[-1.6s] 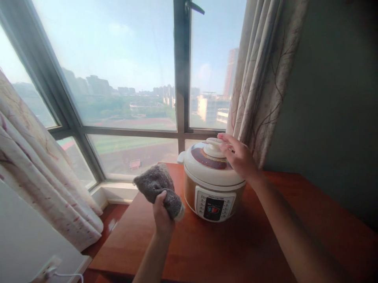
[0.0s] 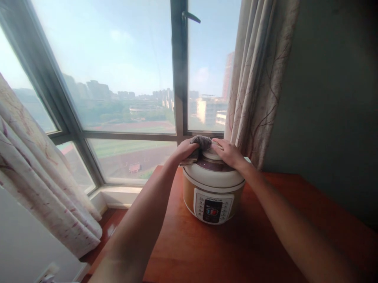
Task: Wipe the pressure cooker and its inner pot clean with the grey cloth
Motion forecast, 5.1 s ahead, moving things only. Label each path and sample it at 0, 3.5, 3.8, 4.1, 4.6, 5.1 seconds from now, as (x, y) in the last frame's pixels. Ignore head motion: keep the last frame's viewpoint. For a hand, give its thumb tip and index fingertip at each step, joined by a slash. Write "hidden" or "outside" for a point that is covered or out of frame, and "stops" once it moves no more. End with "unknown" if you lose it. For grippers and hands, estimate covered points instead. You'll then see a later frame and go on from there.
grey cloth: (197, 148) (180, 158) stops
pressure cooker lid: (213, 163) (285, 213) (283, 214) (281, 213) (280, 212) (280, 210)
left hand: (197, 146)/(199, 145) (185, 157)/(187, 155) (186, 158)/(187, 155) unknown
right hand: (213, 145)/(211, 140) (280, 191)/(285, 188) (276, 192)/(283, 189) (274, 191)/(281, 188) (273, 190)/(279, 187) (273, 181)/(274, 176)

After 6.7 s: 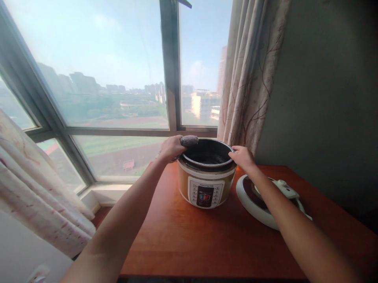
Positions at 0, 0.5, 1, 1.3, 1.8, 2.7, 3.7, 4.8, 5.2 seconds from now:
grey cloth: (184, 145) (187, 138) (187, 136) (185, 127) (176, 124) (166, 200) (170, 193) (173, 186) (171, 182)
gold and white pressure cooker body: (206, 182) (206, 170) (208, 157) stops
inner pot with black interior: (206, 154) (207, 145) (207, 144) (209, 137) (216, 137) (207, 226) (205, 215) (204, 207) (204, 207)
left hand: (185, 149)/(185, 143) (188, 143)/(189, 136) (188, 140)/(189, 134) (189, 128)/(187, 122) (183, 122)/(182, 114) (170, 207)/(170, 186) (174, 198)/(173, 181) (177, 190)/(179, 175) (179, 179)/(178, 171)
right hand: (230, 153)/(230, 149) (224, 142)/(227, 140) (225, 138)/(228, 137) (229, 129)/(231, 128) (248, 122)/(244, 116) (242, 217)/(242, 199) (237, 208)/(236, 192) (233, 200)/(233, 187) (232, 201)/(233, 188)

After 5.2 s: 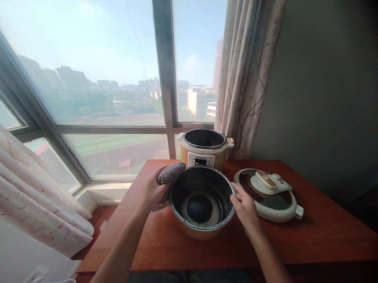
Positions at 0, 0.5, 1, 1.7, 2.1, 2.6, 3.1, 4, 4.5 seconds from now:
grey cloth: (168, 179) (186, 181) (204, 182) (214, 192) (224, 204) (220, 231) (219, 223) (213, 228) (210, 235)
right hand: (229, 195)/(230, 183) (229, 193)/(227, 184) (220, 179)/(226, 153) (222, 179)/(216, 173) (248, 199)/(242, 194) (235, 248)/(220, 221) (201, 236)/(201, 224) (205, 240)/(211, 232) (208, 253)/(211, 232)

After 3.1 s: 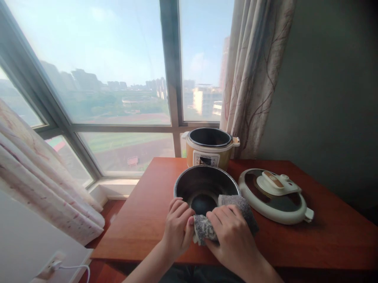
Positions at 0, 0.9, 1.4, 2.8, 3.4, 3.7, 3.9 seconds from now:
grey cloth: (223, 220) (217, 225) (213, 231) (216, 227) stops
left hand: (191, 216)/(195, 226) (183, 212)/(196, 215) (180, 197)/(185, 210) (181, 197)/(182, 216) (176, 202)/(181, 215) (190, 223)/(194, 234) (189, 224)/(193, 237)
right hand: (205, 231)/(205, 220) (208, 236)/(215, 229) (211, 248)/(215, 229) (216, 239)/(211, 225) (216, 238)/(216, 226) (205, 238)/(211, 228) (206, 240)/(206, 226)

